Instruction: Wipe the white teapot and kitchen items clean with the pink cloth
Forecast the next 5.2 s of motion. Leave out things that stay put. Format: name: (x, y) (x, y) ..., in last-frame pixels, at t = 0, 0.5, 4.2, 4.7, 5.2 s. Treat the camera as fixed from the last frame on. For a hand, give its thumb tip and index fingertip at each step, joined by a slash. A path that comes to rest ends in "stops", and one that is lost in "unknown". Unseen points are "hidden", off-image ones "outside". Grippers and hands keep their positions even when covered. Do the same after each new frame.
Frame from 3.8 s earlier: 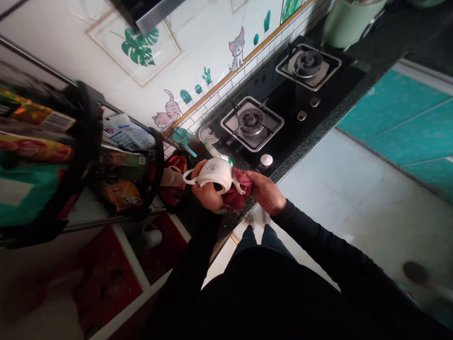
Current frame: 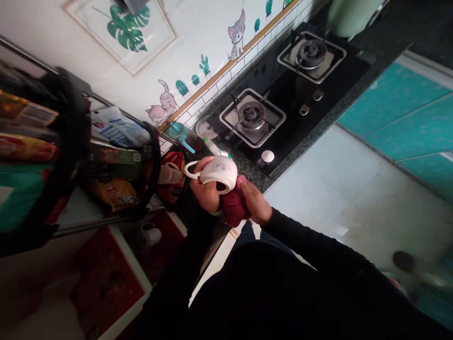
white teapot: (220, 175) (224, 174) (223, 176) (240, 198) (245, 198)
pink cloth: (235, 203) (238, 202) (246, 195) (259, 196) (265, 194)
left hand: (216, 175)/(209, 159) (218, 171)/(220, 164) (215, 165)/(224, 162) (250, 197)/(245, 189) (251, 198)/(249, 187)
right hand: (238, 177)/(235, 187) (237, 177)/(238, 189) (249, 176)/(244, 177) (253, 212)/(241, 176) (257, 192)/(248, 178)

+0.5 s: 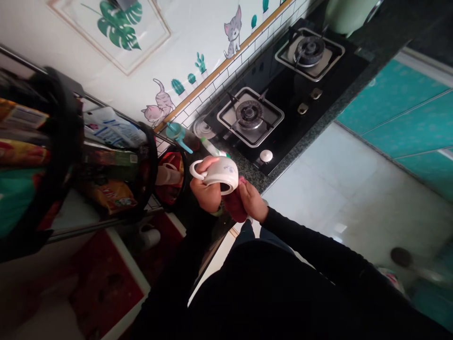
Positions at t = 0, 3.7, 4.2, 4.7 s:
white teapot: (222, 176) (221, 178) (239, 200) (244, 199)
pink cloth: (236, 203) (244, 197) (257, 198) (263, 196)
left hand: (216, 173)/(218, 166) (212, 167)/(221, 163) (248, 199)/(243, 190) (249, 199)/(248, 189)
right hand: (235, 179)/(237, 191) (247, 177)/(242, 178) (252, 214)/(239, 178) (255, 194)/(246, 180)

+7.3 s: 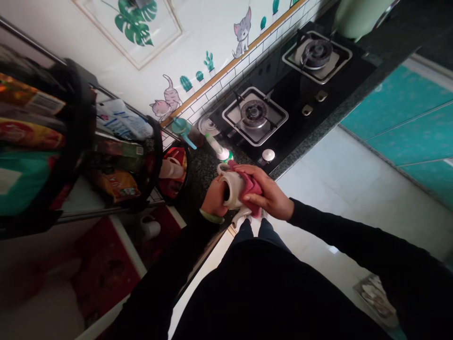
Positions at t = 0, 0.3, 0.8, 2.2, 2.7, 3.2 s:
white teapot: (234, 189) (235, 189) (236, 187) (213, 178) (211, 177) (209, 176)
pink cloth: (251, 190) (250, 184) (242, 169) (250, 182) (222, 169) (232, 173)
left hand: (239, 179)/(238, 175) (237, 180)/(239, 171) (237, 183)/(241, 170) (204, 163)/(224, 164) unknown
right hand: (238, 199)/(233, 172) (241, 175)/(235, 168) (235, 165)/(238, 166) (253, 178)/(250, 175) (231, 163)/(217, 167) (230, 191)/(219, 182)

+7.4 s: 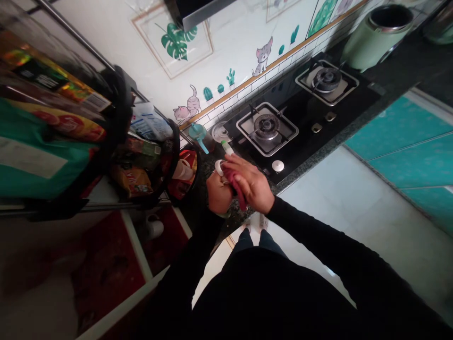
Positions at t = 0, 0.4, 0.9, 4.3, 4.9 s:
white teapot: (223, 174) (225, 177) (233, 188) (234, 177) (269, 166)
pink cloth: (236, 185) (238, 185) (243, 181) (249, 185) (278, 180)
left hand: (234, 175)/(234, 175) (235, 179)/(237, 174) (237, 183)/(239, 172) (249, 191)/(244, 181) (246, 185)/(245, 180)
right hand: (234, 180)/(221, 168) (235, 181)/(229, 174) (248, 185)/(235, 177) (245, 178)/(246, 167) (287, 147)/(279, 149)

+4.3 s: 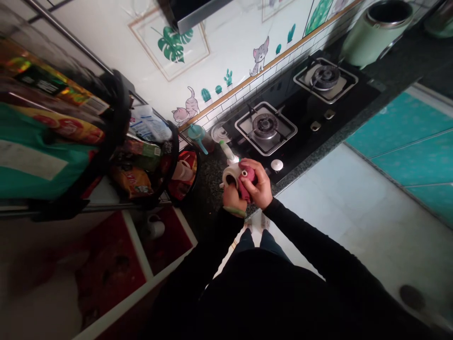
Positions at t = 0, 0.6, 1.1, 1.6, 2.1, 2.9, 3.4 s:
white teapot: (232, 177) (265, 164) (256, 187) (252, 189) (256, 203) (257, 198) (247, 191)
pink cloth: (246, 183) (275, 178) (276, 181) (266, 183) (276, 191) (287, 169) (271, 177)
left hand: (247, 190)/(242, 181) (242, 184)/(242, 179) (261, 183)/(257, 169) (251, 188)/(255, 174) (259, 206)/(253, 203) (253, 197)/(255, 179) (247, 196)/(241, 189)
right hand: (242, 177)/(242, 166) (283, 145)/(276, 147) (267, 164)/(262, 165) (255, 168)/(253, 164) (260, 169)/(257, 170) (282, 143)/(283, 161) (284, 156)/(263, 163)

